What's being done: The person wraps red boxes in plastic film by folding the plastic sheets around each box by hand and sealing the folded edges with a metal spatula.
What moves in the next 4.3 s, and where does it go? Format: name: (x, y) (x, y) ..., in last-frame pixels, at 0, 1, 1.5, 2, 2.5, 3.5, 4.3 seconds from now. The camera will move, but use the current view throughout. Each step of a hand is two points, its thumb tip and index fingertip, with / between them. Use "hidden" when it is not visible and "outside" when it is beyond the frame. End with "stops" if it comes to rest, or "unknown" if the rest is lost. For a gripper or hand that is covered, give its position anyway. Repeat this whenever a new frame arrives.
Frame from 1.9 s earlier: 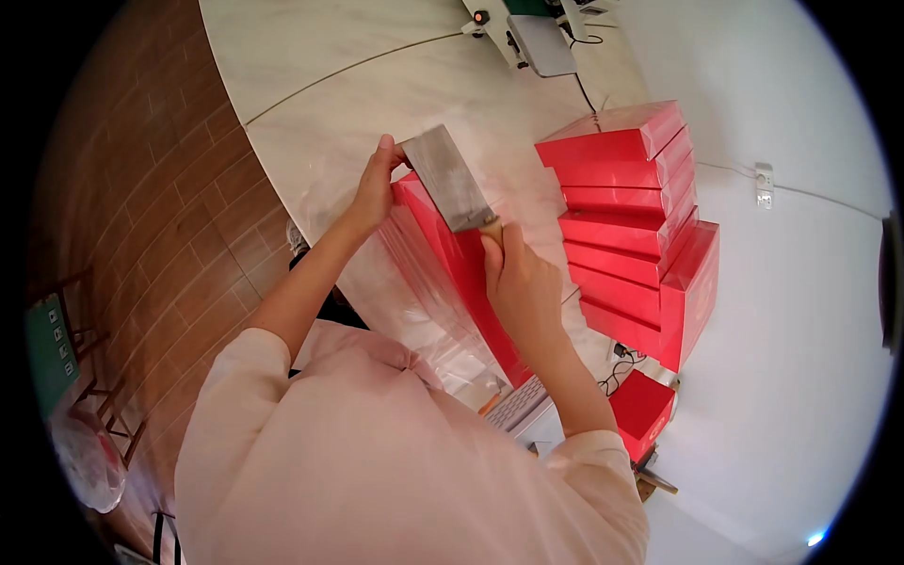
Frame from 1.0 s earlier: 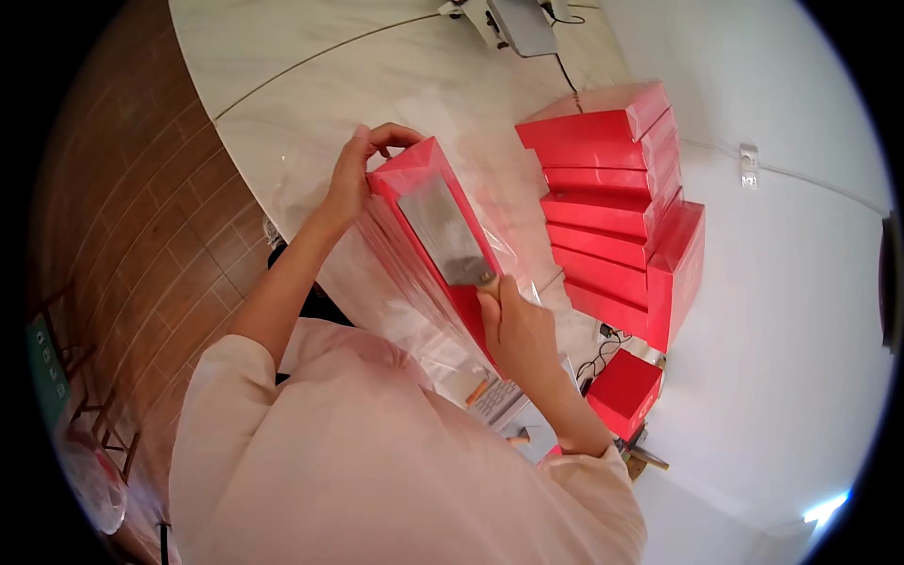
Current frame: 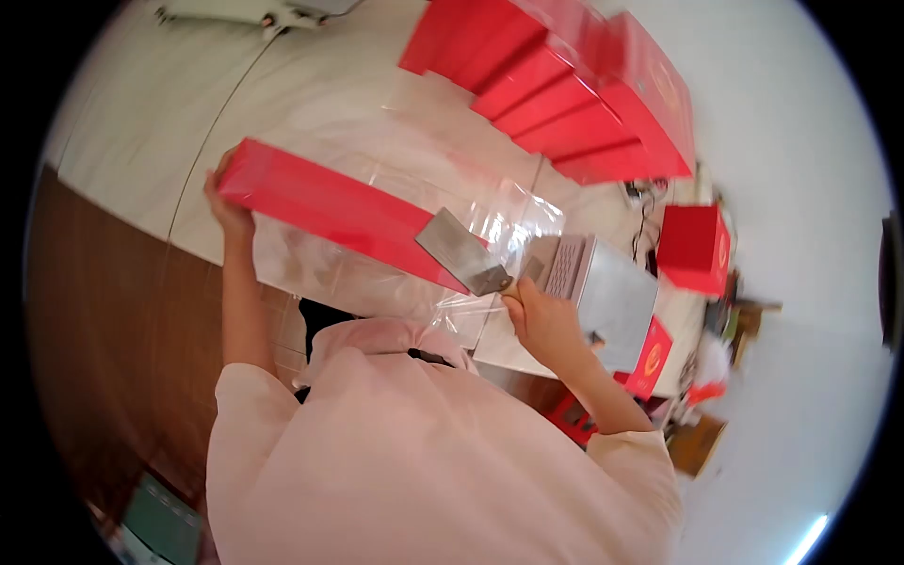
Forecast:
red box in plastic film: (339, 219) (392, 231) (384, 226) (639, 300) (505, 266) (657, 318) (662, 316)
metal spatula with wooden handle: (473, 263) (595, 314) stops
left hand: (205, 173)/(237, 145) (238, 231)/(252, 223) (312, 243)/(338, 257) (182, 130)/(237, 94) (258, 131)/(303, 97) (517, 250)/(536, 244) (525, 290)/(515, 293)
right hand: (500, 302)/(517, 293) (463, 250)/(507, 196) (293, 222)/(285, 136) (554, 411)/(681, 342) (447, 293)/(506, 252) (586, 288)/(588, 283) (624, 342)/(620, 342)

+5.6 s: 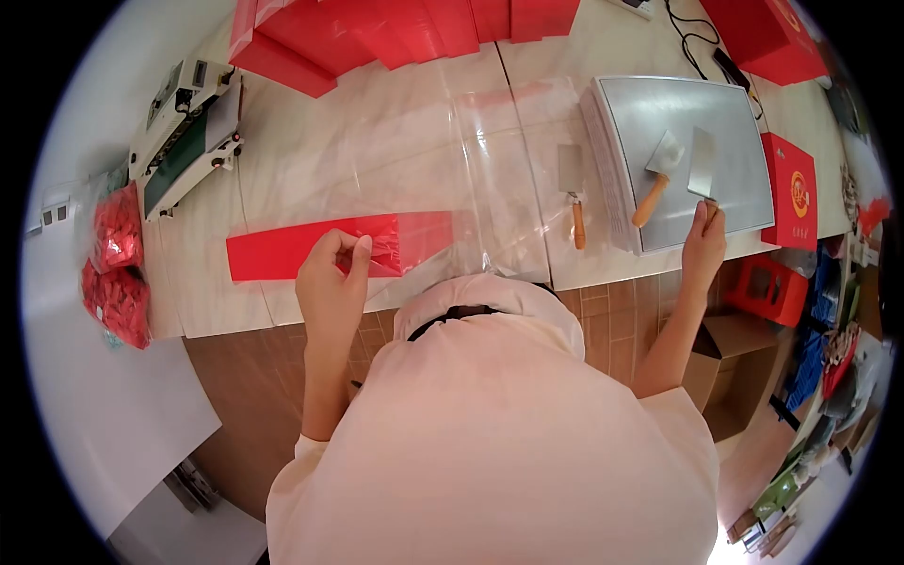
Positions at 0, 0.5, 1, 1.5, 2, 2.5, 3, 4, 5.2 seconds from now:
red box in plastic film: (336, 246) (313, 252) (294, 255) (291, 253) (287, 254) (295, 255) (293, 254) (320, 250) (301, 245)
metal spatula with wooden handle: (703, 175) (464, 246) (421, 250) (393, 257) (398, 259) (406, 292) (393, 246) (630, 203) (692, 208)
left hand: (365, 237)/(357, 250) (368, 238)/(357, 253) (370, 278)/(353, 267) (355, 283)/(346, 280) (355, 265)/(344, 261) (355, 245)/(345, 238) (336, 229)/(325, 219) (276, 253)/(254, 230) (244, 308)/(268, 294)
right hand: (700, 203)/(704, 212) (516, 257)/(518, 240) (473, 267)/(485, 255) (441, 276)/(451, 255) (459, 286)/(453, 254) (465, 306)/(459, 285) (456, 256)/(452, 235) (603, 225)/(600, 223) (344, 200)/(377, 167)

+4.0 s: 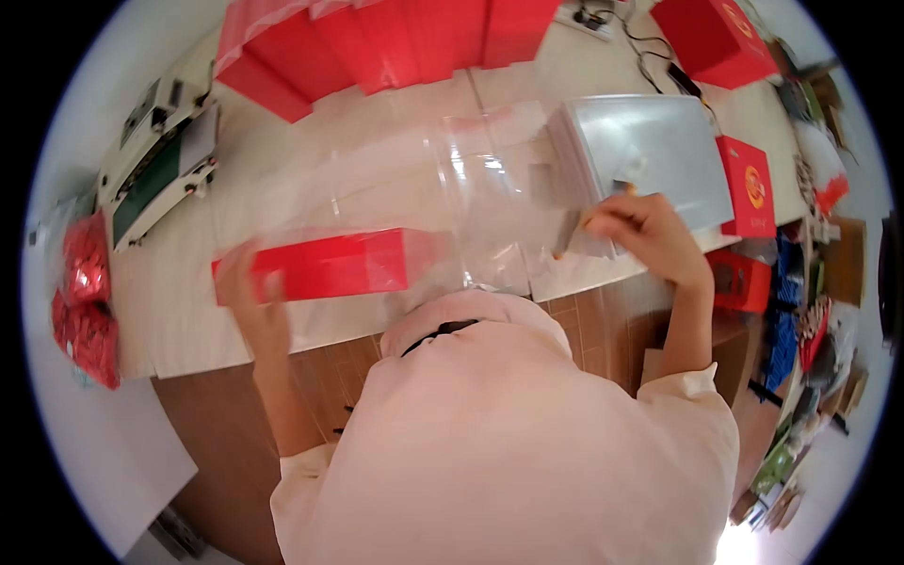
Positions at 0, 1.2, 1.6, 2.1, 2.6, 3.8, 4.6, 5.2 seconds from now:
red box in plastic film: (322, 266) (290, 267) (275, 263) (263, 279) (264, 267) (253, 272) stops
metal spatula with wooden handle: (627, 178) (627, 178) (627, 178) (623, 180) (575, 156) (345, 250) (381, 218) (356, 256)
metal spatula with wooden handle: (619, 202) (656, 209) stops
left hand: (277, 269)/(253, 245) (228, 337)/(252, 322) (228, 327)/(241, 307) (193, 285)/(200, 273) (328, 267)/(320, 272) (289, 272)/(286, 262) (287, 287)/(281, 281) (312, 312)/(301, 296)
right hand: (596, 224)/(592, 223) (338, 218)/(367, 187) (350, 186)/(343, 193) (613, 201)/(620, 198) (579, 178)/(585, 177) (362, 251)/(369, 248) (383, 239)/(390, 225) (352, 280)/(353, 263)

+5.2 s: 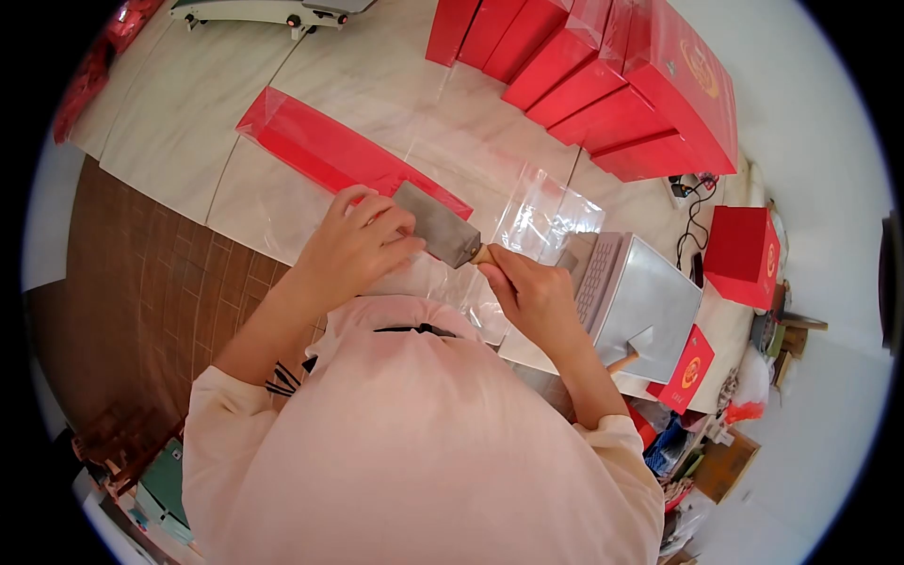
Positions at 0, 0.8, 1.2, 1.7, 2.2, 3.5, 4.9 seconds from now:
red box in plastic film: (353, 167) (351, 168) (353, 165) (353, 164) (355, 162) (348, 165) (336, 181)
metal spatula with wooden handle: (446, 233) (510, 271) (459, 286) (411, 256) (444, 242) (382, 187) (261, 120)
left hand: (401, 259)/(415, 240) (426, 192)/(417, 183) (394, 209)/(384, 191) (406, 199)/(396, 192) (364, 128)/(354, 124) (214, 111)/(272, 85) (236, 111)/(286, 98)
right hand: (482, 268)/(491, 255) (555, 309)/(558, 299) (513, 320)/(518, 305) (465, 299)/(475, 288) (485, 291)/(491, 285) (434, 241)/(443, 241) (311, 134)/(326, 133)

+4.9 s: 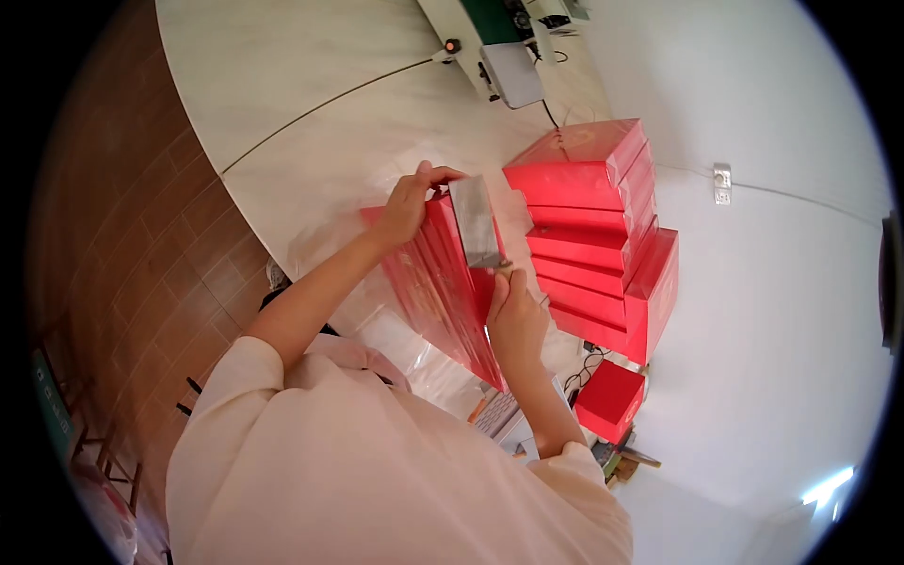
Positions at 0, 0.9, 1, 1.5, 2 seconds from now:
metal spatula with wooden handle: (480, 234) (481, 288) (469, 253) (485, 212) (519, 381)
left hand: (427, 161)/(463, 185) (435, 160)/(471, 188) (436, 162)/(468, 187) (416, 154)/(443, 169) (397, 137)/(426, 142)
right hand: (499, 277)/(504, 281) (498, 329)/(503, 331) (486, 295)/(497, 299) (501, 249)/(508, 255) (518, 409)/(525, 417)

